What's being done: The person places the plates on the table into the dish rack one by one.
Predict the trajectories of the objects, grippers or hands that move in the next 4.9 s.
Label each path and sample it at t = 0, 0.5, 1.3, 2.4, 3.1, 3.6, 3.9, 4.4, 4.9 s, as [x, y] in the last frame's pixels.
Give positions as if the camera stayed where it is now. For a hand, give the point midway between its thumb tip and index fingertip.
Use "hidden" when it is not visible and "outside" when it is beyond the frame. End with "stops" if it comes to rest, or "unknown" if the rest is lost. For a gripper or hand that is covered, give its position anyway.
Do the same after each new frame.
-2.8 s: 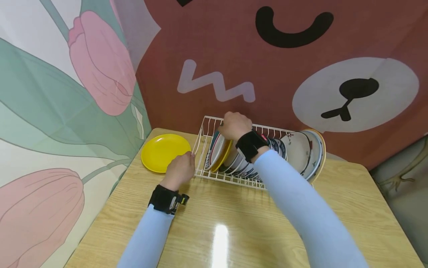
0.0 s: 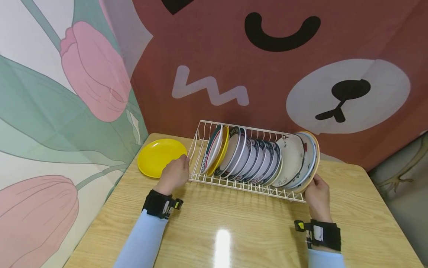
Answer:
yellow plate: [162, 158] [162, 158] [162, 158] [163, 158] [161, 158] [158, 154] [154, 143] [183, 137] [226, 159]
left hand: [191, 162] [190, 161] [191, 160] [140, 153] [145, 170] [138, 158] [132, 149] [155, 136] [198, 146]

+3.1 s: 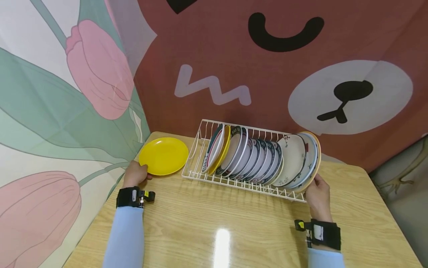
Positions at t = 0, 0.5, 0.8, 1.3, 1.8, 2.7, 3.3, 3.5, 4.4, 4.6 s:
yellow plate: [163, 156] [160, 152] [156, 141] [185, 136] [227, 158] [247, 175] [244, 172] [245, 171] [256, 166] [260, 167]
left hand: [147, 168] [140, 156] [135, 147] [157, 134] [200, 144] [218, 156] [215, 153] [216, 154] [185, 145] [187, 150]
right hand: [310, 172] [309, 172] [309, 171] [309, 172] [308, 172] [322, 171] [281, 168] [276, 169] [289, 167] [293, 166]

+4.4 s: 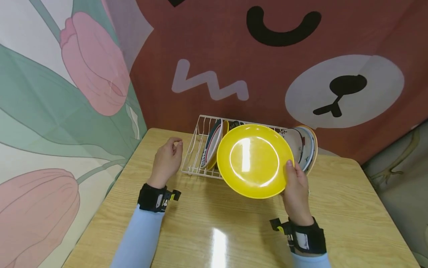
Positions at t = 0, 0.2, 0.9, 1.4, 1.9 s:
yellow plate: [255, 161] [259, 161] [249, 150] [221, 125] [207, 136]
left hand: [184, 142] [186, 146] [191, 155] stops
right hand: [287, 160] [291, 160] [281, 145] [242, 107] [215, 116]

